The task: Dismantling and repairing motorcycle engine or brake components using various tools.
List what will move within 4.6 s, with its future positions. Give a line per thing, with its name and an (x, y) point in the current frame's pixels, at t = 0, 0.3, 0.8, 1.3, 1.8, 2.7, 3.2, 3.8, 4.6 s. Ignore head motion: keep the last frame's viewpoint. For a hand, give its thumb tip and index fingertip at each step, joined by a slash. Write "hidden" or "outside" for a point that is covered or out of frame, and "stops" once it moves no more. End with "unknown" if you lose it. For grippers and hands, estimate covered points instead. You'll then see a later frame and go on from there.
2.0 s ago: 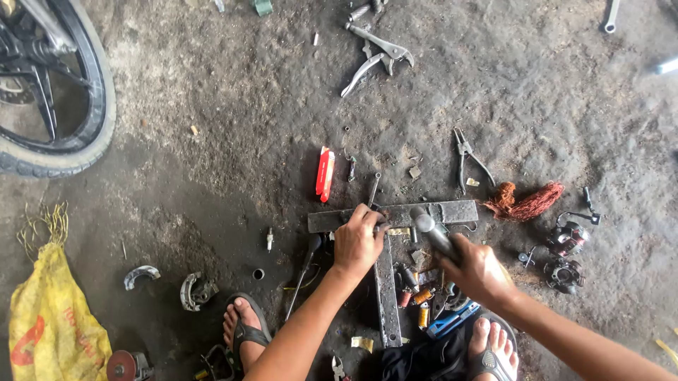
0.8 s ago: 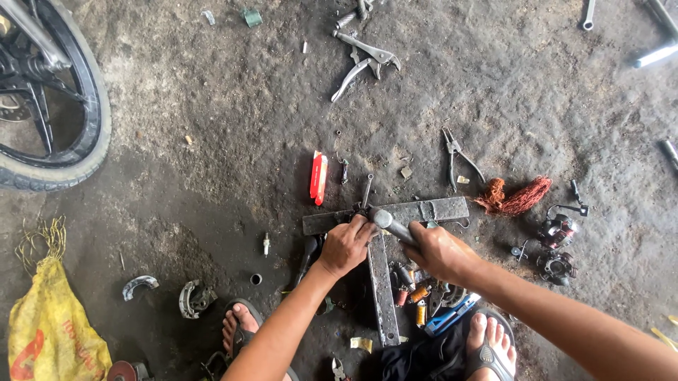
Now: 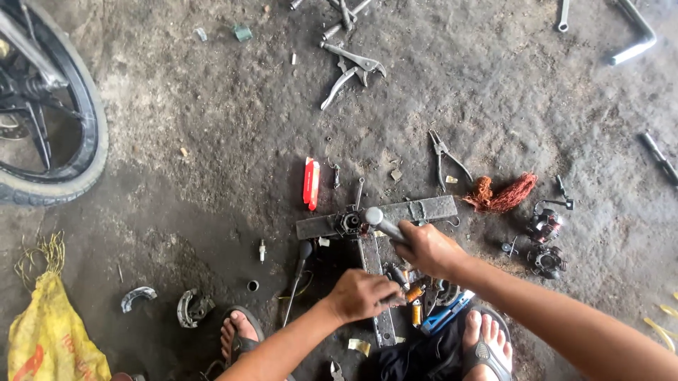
metal hammer: (391, 231) (412, 230) (421, 241) (424, 239) (426, 241) (422, 242) (399, 249) (392, 250) (399, 258)
short metal punch: (393, 300) (341, 216) (335, 213) (329, 211) (337, 229) (351, 230) hidden hidden hidden
left hand: (398, 301)/(397, 287) (356, 220)/(345, 213) (367, 238)/(345, 204) (330, 211)/(334, 205) (355, 227)/(350, 215) (359, 231)/(355, 219) (359, 229)/(361, 213) (360, 230)/(362, 217) (361, 231)/(359, 220)
right hand: (395, 245)/(403, 239) (410, 247)/(414, 244) (421, 259)/(424, 256) (422, 257)/(423, 252) (425, 260)/(428, 254) (422, 261)/(425, 254) (401, 268)/(407, 257) stops

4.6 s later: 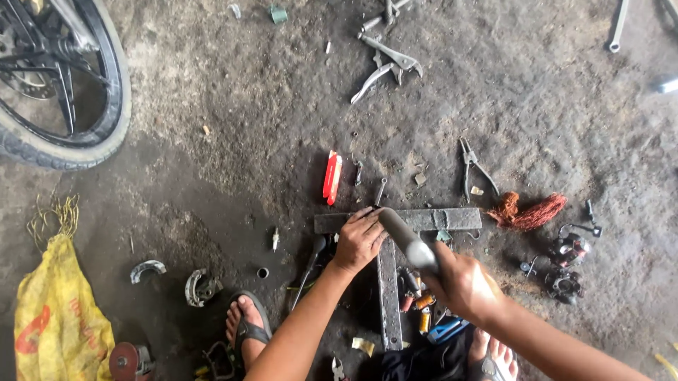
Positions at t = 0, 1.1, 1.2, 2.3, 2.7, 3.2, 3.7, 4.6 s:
metal hammer: (426, 261) (436, 248) (437, 249) (449, 263) (446, 263) (435, 273) (419, 291) (418, 281)
left hand: (386, 229)/(386, 218) (391, 225)/(389, 214) (393, 228)/(391, 218) (383, 246)/(389, 238) (385, 245)/(390, 235) (385, 247)/(391, 236) (385, 245)/(391, 235) (381, 242)/(388, 235)
right hand: (424, 274)/(434, 262) (437, 267)/(442, 259) (438, 269)/(446, 263) (448, 283)/(453, 274) (447, 282)/(452, 277) (436, 291)/(447, 283) (420, 298)/(431, 289) (426, 292)/(434, 282)

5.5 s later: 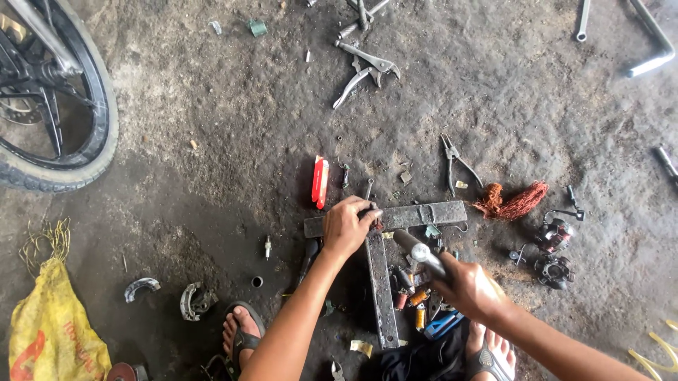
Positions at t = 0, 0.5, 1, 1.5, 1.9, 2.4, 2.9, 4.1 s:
metal hammer: (434, 266) (442, 270) (439, 273) (428, 272) (414, 273) (418, 281) (412, 280) (413, 265)
short metal punch: (367, 212) (354, 236) hidden hidden hidden hidden hidden hidden
left hand: (379, 212)/(370, 207) (366, 231)/(364, 221) (377, 241)/(384, 232) (380, 236)/(382, 222) (374, 237)/(381, 223) (373, 236)/(381, 224) (374, 239)/(384, 226) (372, 240)/(378, 222)
right hand: (435, 281)/(444, 275) (444, 285)/(447, 277) (444, 290)/(449, 281) (430, 285)/(442, 278) (418, 289)/(428, 273) (420, 292)/(429, 275) (423, 279)/(429, 277) (413, 271)/(422, 263)

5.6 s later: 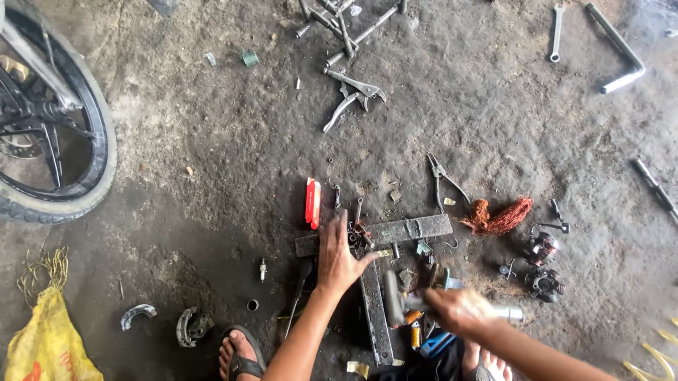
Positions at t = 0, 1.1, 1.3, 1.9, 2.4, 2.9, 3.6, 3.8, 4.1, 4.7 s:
metal hammer: (415, 302) outside stops
stator with copper coils: (357, 238) (303, 351) (303, 353) (328, 349) (336, 341) (334, 318) (326, 346) (327, 350) (333, 353) (326, 358)
left hand: (378, 255)/(341, 210) (325, 380)/(297, 315) (321, 371)/(292, 321) (336, 378)/(327, 322) outside/(336, 295) (333, 330)/(327, 302) (345, 373)/(324, 325) (344, 373)/(326, 329) outside/(333, 332) outside/(336, 324)
right hand: (428, 312)/(433, 301) (327, 335)/(331, 348) (313, 380)/(325, 361) (349, 372)/(343, 324) (354, 343)/(346, 302) (355, 333)/(352, 293) (356, 349)/(345, 323) (358, 352)/(346, 332) (365, 348)/(347, 332) (355, 352)/(340, 328)

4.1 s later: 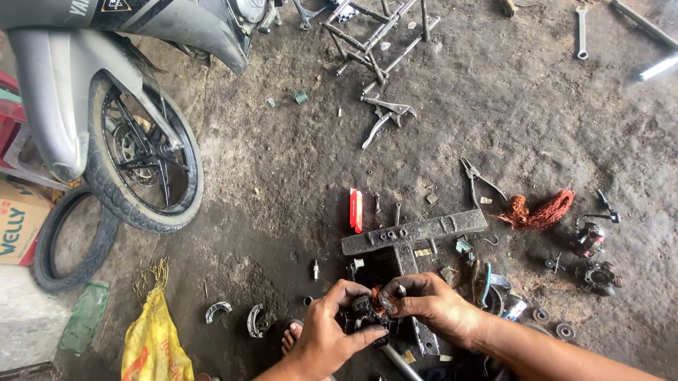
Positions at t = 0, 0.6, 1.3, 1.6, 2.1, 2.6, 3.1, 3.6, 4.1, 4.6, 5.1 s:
stator with copper coils: (368, 312) (361, 313) (366, 314) (366, 315) (362, 311) (363, 317) (365, 323) (340, 342) (356, 314) (364, 307) (367, 304)
small clump of copper wire: hidden hidden hidden hidden hidden hidden hidden (395, 297) (408, 279) (457, 265) (555, 198)
left hand: (382, 332)/(367, 295) (352, 321)/(368, 285) (374, 324)/(370, 292) (376, 324)/(371, 295) (358, 329)/(362, 289) (392, 349)/(362, 276) (372, 357)/(383, 310) (319, 364)/(358, 340) (350, 338)/(378, 296) (360, 315)/(380, 293) (363, 309)/(374, 282)
right hand: (395, 309)/(381, 299) (386, 311)/(375, 296) (402, 314)/(394, 296) (404, 319)/(395, 298) (393, 318)/(382, 291) (381, 326)/(368, 293) (387, 335)/(385, 319) (427, 310)/(399, 296) (419, 288)/(408, 286) (460, 267)/(451, 268) (547, 231)/(539, 241)

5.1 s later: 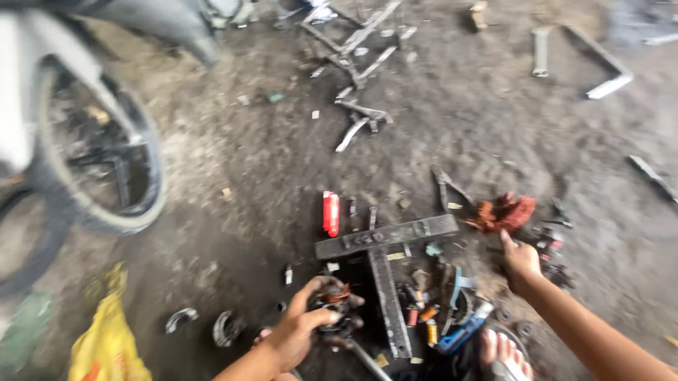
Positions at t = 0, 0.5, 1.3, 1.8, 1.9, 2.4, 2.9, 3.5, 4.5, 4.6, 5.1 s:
stator with copper coils: (335, 309) (345, 320) (349, 322) (340, 315) (341, 311) (344, 314) (338, 305) (351, 318) (343, 309) (342, 309) (338, 306)
small clump of copper wire: (509, 201) (471, 178) stops
left hand: (331, 315)/(342, 286) (346, 320)/(350, 295) (357, 326)/(353, 291) (354, 327)/(349, 295) (350, 326)/(343, 293) (352, 328)/(351, 293) (350, 318)/(342, 283) (355, 328)/(360, 292) (355, 322)/(355, 290) (355, 324)/(355, 291) (347, 317)/(346, 282)
right hand: (502, 232)/(495, 242) (362, 308)/(354, 281) (377, 319)/(371, 301) (380, 332)/(362, 305) (377, 332)/(363, 306) (376, 325)/(366, 305) (358, 311)/(354, 295) (373, 321)/(362, 296) (365, 318)/(357, 304) (365, 319)/(357, 305) (364, 312)/(360, 287)

